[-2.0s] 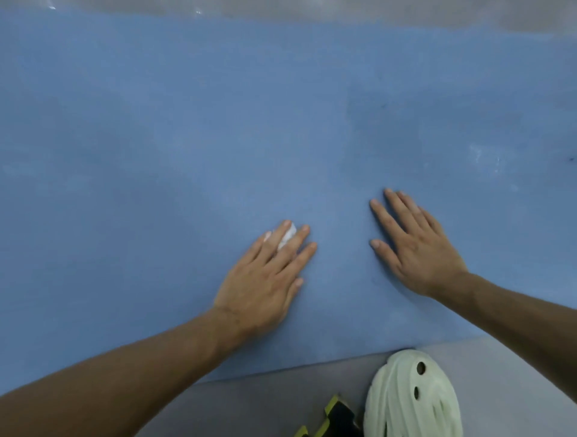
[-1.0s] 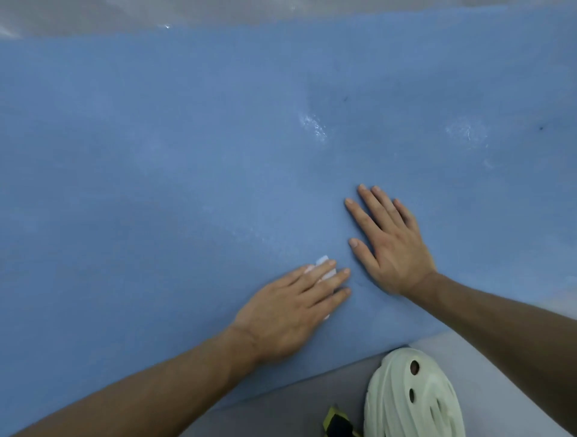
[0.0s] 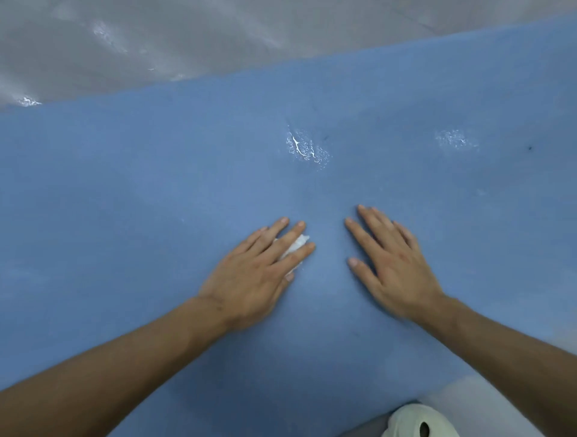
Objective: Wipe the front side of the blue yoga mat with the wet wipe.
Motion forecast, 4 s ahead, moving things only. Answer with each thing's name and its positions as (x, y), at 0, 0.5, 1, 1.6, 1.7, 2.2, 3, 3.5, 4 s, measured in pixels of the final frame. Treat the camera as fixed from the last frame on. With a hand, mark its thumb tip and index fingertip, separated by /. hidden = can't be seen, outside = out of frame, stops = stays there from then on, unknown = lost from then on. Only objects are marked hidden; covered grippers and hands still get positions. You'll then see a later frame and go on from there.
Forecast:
white wet wipe: (294, 246) (243, 137) (306, 189) (315, 176) (314, 166) (322, 145) (309, 84) (305, 92) (284, 87)
left hand: (287, 270)/(304, 243) (234, 133)/(232, 115) (329, 226)/(339, 200) (318, 201)/(311, 168) (308, 185)/(308, 156) (329, 181)/(331, 159) (321, 109)/(316, 90) (312, 125)/(314, 99) (294, 118)/(285, 86)
right hand: (354, 256)/(353, 218) (371, 180)/(380, 149) stops

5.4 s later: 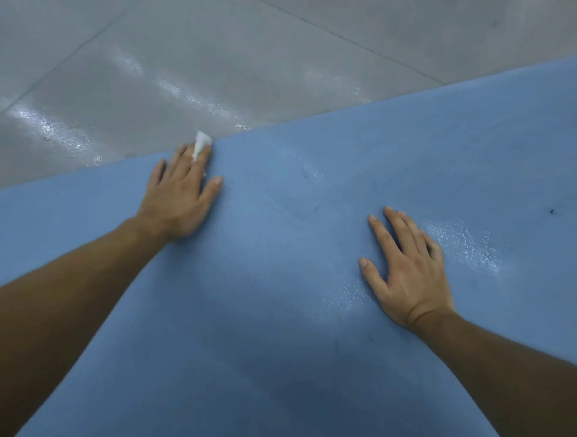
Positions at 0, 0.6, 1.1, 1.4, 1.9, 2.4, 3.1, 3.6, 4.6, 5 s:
white wet wipe: (200, 145) (307, 216) (219, 169) (324, 244) (175, 157) (307, 236) (314, 249) (178, 165) (192, 203) (350, 316)
left hand: (218, 181)/(207, 147) (304, 259)/(306, 214) (236, 206)/(224, 166) (322, 296)/(323, 247) (193, 188)/(173, 162) (294, 281)/(292, 237) (316, 320)/(312, 266) (178, 202)/(165, 175) (196, 253)/(182, 208) (351, 413)/(343, 342)

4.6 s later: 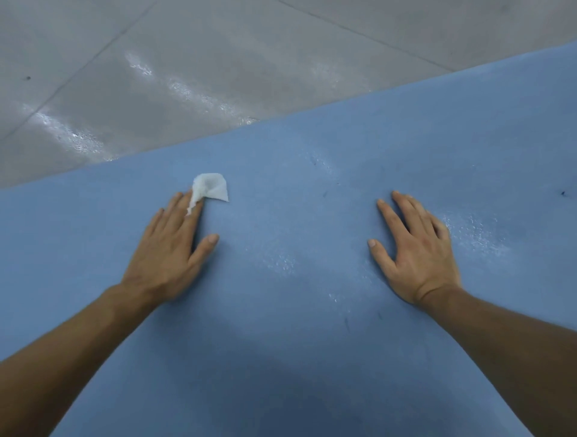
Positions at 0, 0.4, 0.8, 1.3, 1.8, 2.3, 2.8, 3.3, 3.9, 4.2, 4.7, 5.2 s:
white wet wipe: (208, 188) (359, 294) (336, 270) (298, 247) (345, 228) (342, 224) (339, 151) (328, 141) (345, 329) (371, 227) (369, 356) (418, 206)
left hand: (213, 235)/(199, 194) (361, 383)/(353, 319) (312, 316)/(312, 271) (290, 262)/(304, 248) (225, 230)/(229, 213) (285, 269)/(243, 230) (307, 261)/(246, 225) (297, 276)/(248, 226) (296, 269)/(255, 231) (295, 268)/(266, 237) (294, 268)/(273, 239) (305, 271)/(283, 243)
right hand: (377, 238)/(387, 203) (379, 237)/(387, 203) (378, 237)/(386, 202) (301, 267)/(292, 247) (366, 224)/(367, 226) (344, 275)/(346, 227) (343, 199)/(341, 158) (342, 166)/(331, 136) (391, 376)/(349, 327) (383, 254)/(367, 214) (420, 404)/(379, 353) (429, 233)/(414, 190)

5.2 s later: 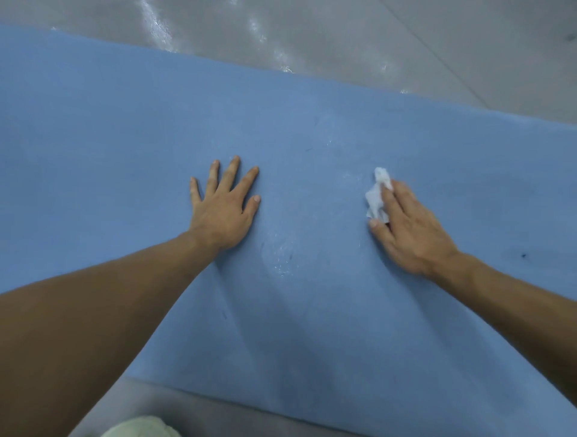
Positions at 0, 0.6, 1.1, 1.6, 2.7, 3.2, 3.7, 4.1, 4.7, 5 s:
white wet wipe: (379, 195) (364, 218) (296, 311) (387, 172) (316, 245) (401, 211) (347, 338) (454, 217) (387, 318) (437, 178)
left hand: (255, 193)/(252, 166) (266, 210)/(262, 179) stops
right hand: (373, 219)/(385, 183) (367, 241)/(376, 210) (314, 373)/(303, 317) (372, 194)/(391, 165) (331, 297)/(325, 251) (406, 245)/(412, 212) (383, 392)/(361, 339) (456, 258)/(460, 223) (420, 356)/(399, 312) (430, 215)/(444, 185)

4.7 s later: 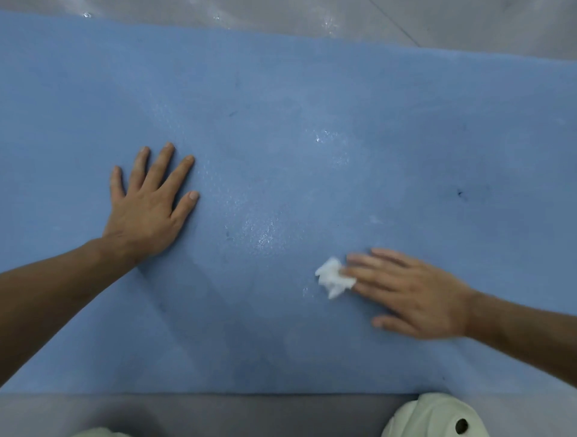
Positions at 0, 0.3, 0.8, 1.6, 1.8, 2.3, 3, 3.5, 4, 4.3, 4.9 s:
white wet wipe: (335, 278) (370, 127) (273, 224) (226, 188) (227, 137) (245, 81) (317, 46) (304, 139) (333, 91) (301, 202) (351, 97)
right hand: (368, 308)/(347, 270) (367, 167)/(379, 133) (305, 270)/(281, 232) (257, 218)/(235, 190) (249, 160)/(234, 136) (255, 124)/(242, 84) (311, 81)/(319, 52) (324, 182)/(310, 148) (338, 140)/(338, 103) (337, 248)/(315, 213) (352, 154)/(355, 119)

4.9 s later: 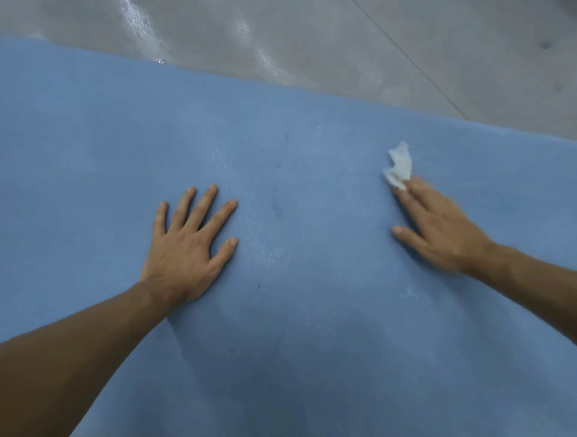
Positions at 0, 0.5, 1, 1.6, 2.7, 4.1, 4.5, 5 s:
white wet wipe: (398, 166) (271, 383) (264, 311) (242, 289) (347, 303) (429, 332) (523, 329) (448, 348)
left hand: (230, 238)/(228, 200) (232, 238)/(230, 200) (231, 244)/(229, 206) (226, 249)/(227, 209) (308, 273)/(315, 236) (382, 256)/(392, 225) (385, 278)/(396, 247) (385, 284)/(396, 250)
right hand: (394, 222)/(399, 184) outside/(292, 399) (284, 393)/(277, 330) (252, 312)/(260, 263) (358, 368)/(352, 311) (417, 396)/(430, 347) (476, 380)/(504, 332) (425, 408)/(443, 362)

